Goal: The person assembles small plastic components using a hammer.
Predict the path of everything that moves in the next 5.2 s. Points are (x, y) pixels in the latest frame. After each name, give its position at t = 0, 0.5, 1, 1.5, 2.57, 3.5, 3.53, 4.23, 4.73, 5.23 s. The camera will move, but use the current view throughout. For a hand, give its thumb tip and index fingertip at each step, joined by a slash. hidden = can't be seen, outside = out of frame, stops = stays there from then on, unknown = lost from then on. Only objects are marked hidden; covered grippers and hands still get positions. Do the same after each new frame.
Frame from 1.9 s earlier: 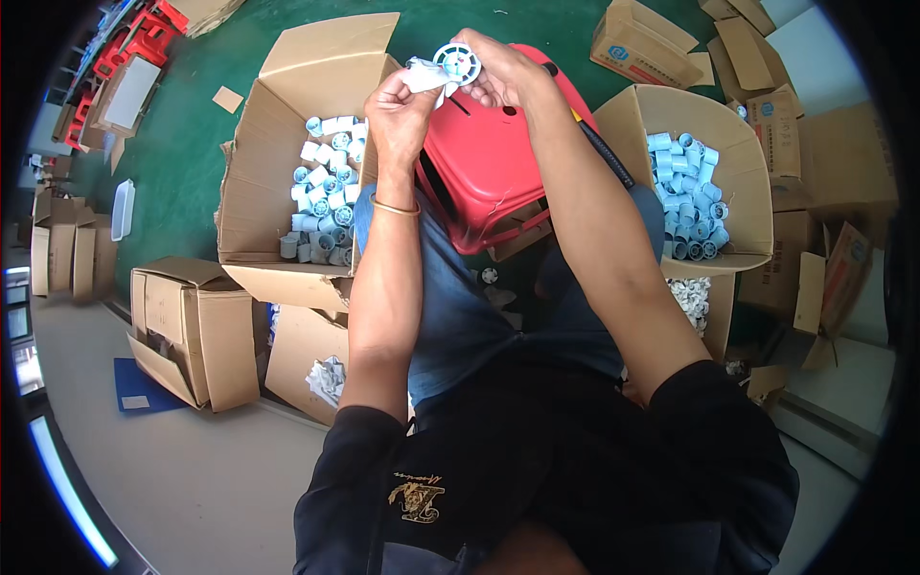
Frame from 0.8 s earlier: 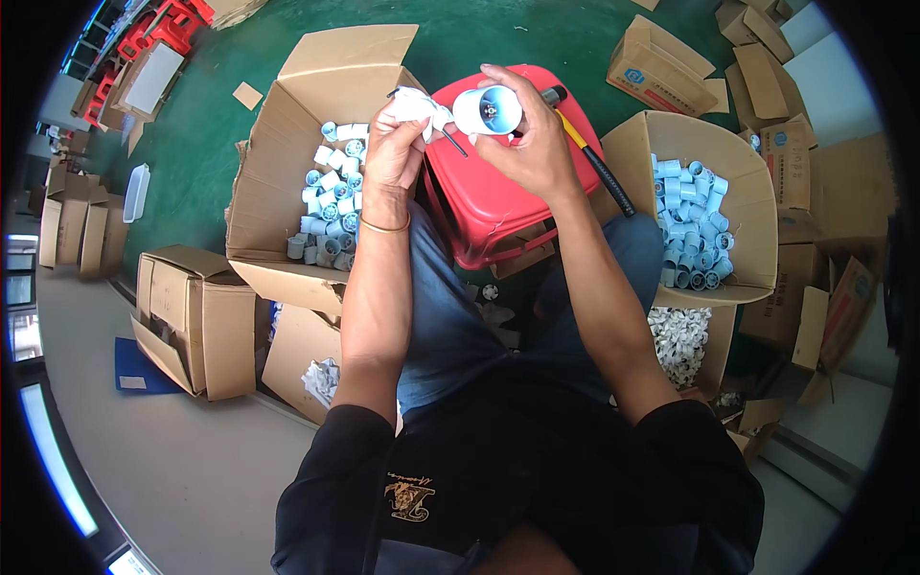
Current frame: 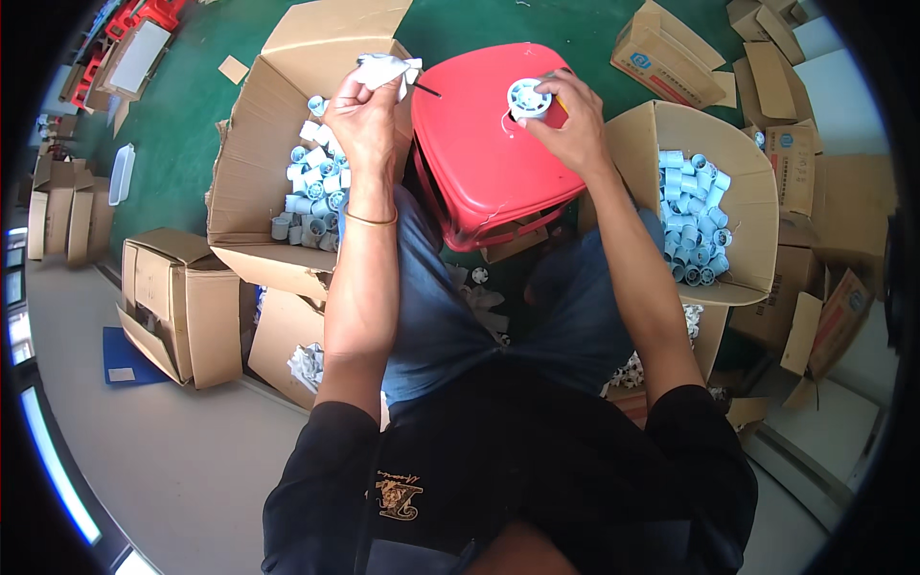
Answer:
hammer with yellow and black handle: (562, 103) (562, 103) (576, 129) (602, 115) (622, 115) (585, 123) stops
screwdriver wrapped in white cloth: (388, 72) (501, 61) (514, 70) (530, 82) (486, 62) (398, 72) (398, 72) (409, 65) (394, 60) (400, 70)
light blue plastic cylinder: (529, 101) (528, 108) (528, 108) (528, 108) (505, 85) hidden hidden hidden hidden hidden
light blue plastic cylinder: hidden hidden hidden hidden hidden hidden hidden (678, 116) (568, 45) (331, 41)
left hand: (395, 80)/(388, 63) (502, 68)/(501, 51) (514, 81)/(518, 63) (522, 87)/(531, 72) (472, 70)/(474, 55) (396, 68)/(391, 52) (396, 71)/(392, 55) (409, 68)/(402, 53) (396, 62)/(390, 49) (463, 93)/(461, 78)
right hand: (534, 122)/(545, 88) (543, 132)/(558, 87) (600, 182)/(607, 155) (615, 177)/(614, 141) (624, 177)/(628, 133) (644, 215)/(649, 218) (642, 218)/(649, 221) (694, 103)/(668, 117) (580, 21)/(560, 49) (316, 26)/(351, 56)

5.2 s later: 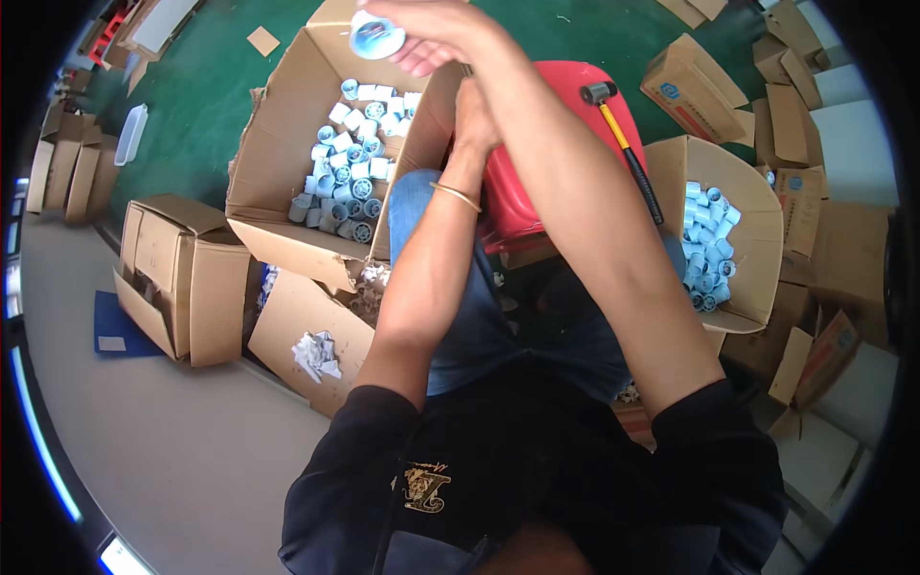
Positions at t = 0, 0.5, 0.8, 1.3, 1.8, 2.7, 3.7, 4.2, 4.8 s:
hammer with yellow and black handle: (625, 147) (625, 147) (625, 147) (625, 147) (625, 147) (625, 147) (597, 135) (637, 150) (647, 142)
screwdriver wrapped in white cloth: (441, 73) (445, 83) (427, 100) (452, 92) (469, 91) (530, 73) (558, 94) (556, 100) (565, 113)
light blue plastic cylinder: hidden hidden (684, 245) (705, 215) (673, 109) (579, 124) stops
left hand: (495, 102)/(494, 87) (446, 85)/(447, 73) (430, 105)/(432, 87) (454, 96)/(457, 77) (473, 91)/(470, 73) (533, 77)/(531, 62) (551, 99)/(564, 83) (552, 109)/(562, 96) (551, 117)/(566, 103)
right hand: (365, 17)/(393, 53) (701, 177)/(701, 169) (675, 252)/(688, 252) (703, 206)/(691, 222) (662, 87)/(652, 108) (560, 160)/(585, 111) (612, 182)/(612, 162) (664, 211)/(664, 164) (670, 211)/(662, 165)

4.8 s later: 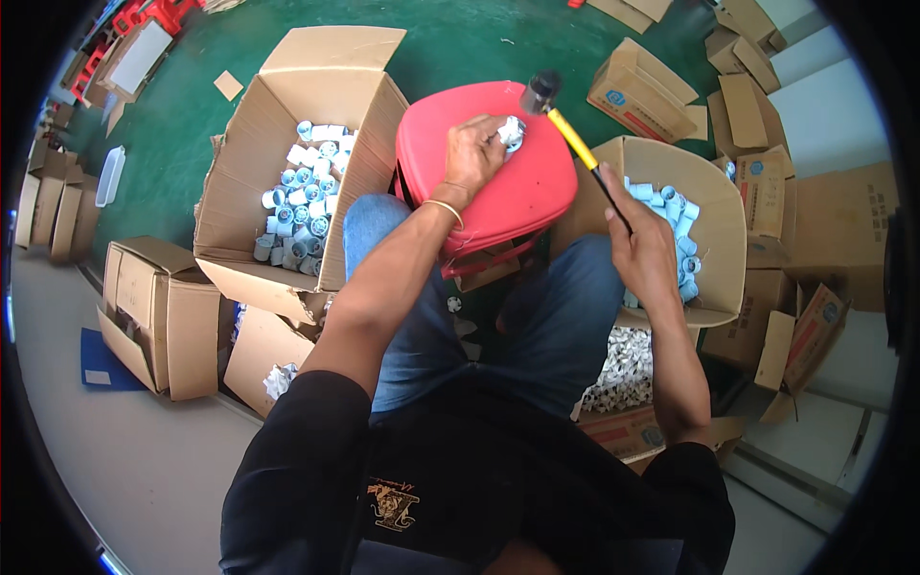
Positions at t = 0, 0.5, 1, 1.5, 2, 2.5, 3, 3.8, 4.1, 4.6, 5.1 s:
hammer with yellow and black handle: (582, 151) (555, 155) (551, 165) (551, 165) (551, 165) (551, 165) (551, 165) (551, 165) (551, 165) (542, 163) (595, 163)
screwdriver wrapped in white cloth: (510, 132) (310, 89) (185, 109) (365, 81) (348, 93) (358, 90) (413, 105) (419, 87) (437, 87) (496, 110) (511, 120)
light blue plastic cylinder: (515, 145) (364, 101) hidden hidden hidden hidden hidden hidden hidden hidden hidden
light blue plastic cylinder: hidden hidden hidden hidden hidden (650, 251) (653, 156) (488, 144) (484, 136) (511, 137) (511, 137)
left hand: (497, 137)/(511, 122) (318, 94)/(311, 82) (198, 98)/(191, 107) (377, 86)/(372, 73) (360, 97)/(357, 81) (370, 94)/(366, 78) (416, 113)/(417, 93) (424, 91)/(420, 81) (445, 95)/(440, 80) (492, 119)/(497, 97) (503, 130)/(514, 113)
right hand: (616, 220)/(605, 173) (561, 196)/(559, 167) (668, 263)/(666, 256) (629, 274)/(635, 274) (631, 279)/(635, 281) (635, 262)/(644, 258) (630, 168)/(643, 134) (528, 161)/(507, 119) (514, 159)/(503, 92) (563, 205)/(574, 177) (588, 230)/(600, 188)

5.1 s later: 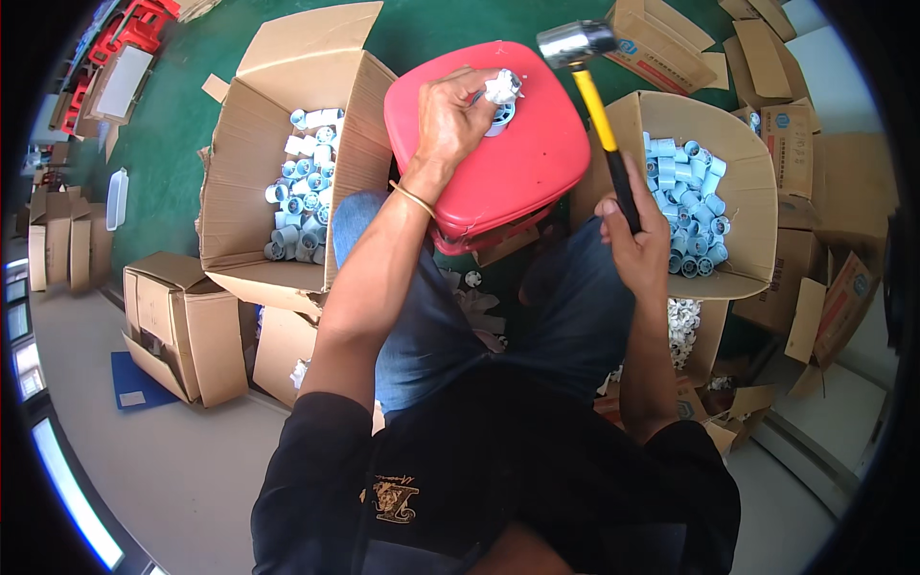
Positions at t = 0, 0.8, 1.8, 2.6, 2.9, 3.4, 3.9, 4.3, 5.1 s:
hammer with yellow and black handle: (604, 129) (570, 137) (567, 132) (562, 133) stops
screwdriver wrapped in white cloth: (502, 89) (497, 110) (386, 81) (288, 93) (340, 91) (376, 87) (411, 70) (467, 75) (471, 81)
light blue plastic cylinder: (499, 118) (499, 118) (441, 103) hidden hidden hidden hidden hidden hidden
light blue plastic cylinder: hidden hidden hidden (696, 245) (706, 217) (643, 133) (462, 117) (493, 118) (493, 118)
left hand: (494, 101)/(503, 81) (497, 106)/(506, 90) (394, 89)/(386, 68) (298, 90)/(288, 80) (349, 92)/(341, 77) (386, 98)/(373, 76) (417, 79)/(402, 59) (472, 87)/(465, 64) (469, 92)/(469, 69)
right hand: (600, 207)/(611, 158) (616, 193)/(599, 143) (577, 173)/(577, 139) (681, 258)/(693, 257) (684, 228)/(701, 222) (599, 141)/(613, 87) (493, 140)/(492, 73) (577, 171)/(614, 126) (577, 165)/(584, 142)

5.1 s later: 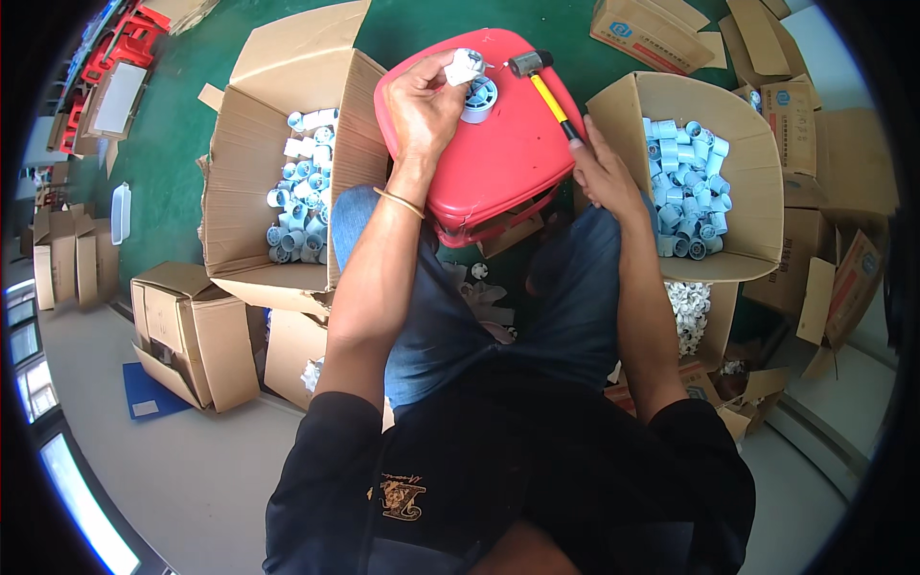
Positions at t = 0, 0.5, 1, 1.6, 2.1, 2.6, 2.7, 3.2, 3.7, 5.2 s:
hammer with yellow and black handle: (559, 115) (591, 95) (570, 118) (547, 104) (551, 112) (551, 112) (551, 112) (551, 112) (551, 112) (542, 110)
screwdriver wrapped in white cloth: (466, 68) (491, 74) (494, 95) (218, 131) (177, 100) (300, 83) (305, 83) (418, 75) (393, 62) (473, 67)
light blue plastic cylinder: (479, 99) (479, 99) (479, 99) (277, 123) hidden hidden hidden hidden hidden hidden
light blue plastic cylinder: hidden hidden hidden hidden hidden (701, 240) (708, 226) (601, 117) (450, 129) (493, 103)
left hand: (465, 79)/(463, 56) (484, 84)/(487, 63) (488, 97)/(496, 77) (237, 126)/(222, 116) (186, 97)/(178, 98) (315, 77)/(308, 64) (319, 81)/(310, 66) (417, 78)/(410, 57) (407, 63)/(388, 52) (471, 74)/(469, 51)
right hand: (580, 149)/(586, 126) (625, 157)/(614, 112) (629, 170)/(607, 130) (560, 144)/(555, 114) (712, 228)/(711, 235) (698, 238)/(713, 238) (701, 227)/(714, 232) (577, 142)/(597, 84) (429, 166)/(446, 98) (562, 137)/(566, 105)

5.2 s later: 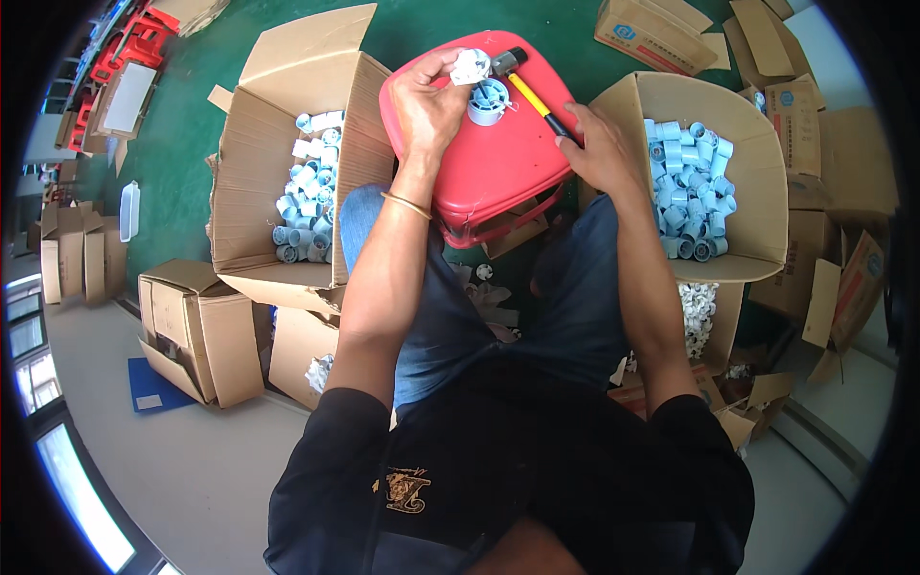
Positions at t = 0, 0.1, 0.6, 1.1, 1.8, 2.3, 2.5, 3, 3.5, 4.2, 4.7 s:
hammer with yellow and black handle: (542, 109) (547, 113) (590, 123) (600, 56) (567, 99) (559, 63) (584, 24) (582, 62) (546, 112) (534, 125) (534, 125)
screwdriver wrapped in white cloth: (471, 68) (486, 66) (484, 72) (485, 75) (483, 76) (488, 81) (488, 82) (492, 91) (284, 111) (145, 240) (272, 114)
light blue plastic cylinder: (487, 102) (487, 102) (487, 102) (487, 102) (487, 102) (487, 102) (487, 102) (487, 102) (323, 104) (265, 219) hidden
left hand: (470, 75)/(467, 52) (476, 72)/(480, 52) (478, 81)/(486, 58) (483, 86)/(487, 69) (479, 86)/(480, 78) (483, 85)/(483, 79) (484, 93)/(485, 87) (487, 98)/(488, 92) (300, 111)/(297, 97) (148, 229)/(148, 230) (284, 111)/(285, 102)
right hand: (563, 136)/(566, 104) (564, 136)/(562, 108) (595, 177)/(577, 149) (634, 134)/(616, 70) (604, 153)/(583, 104) (616, 113)/(590, 57) (629, 109)/(595, 49) (620, 133)/(600, 82) (565, 147)/(554, 112) (716, 220)/(715, 204) (691, 264)/(693, 257)

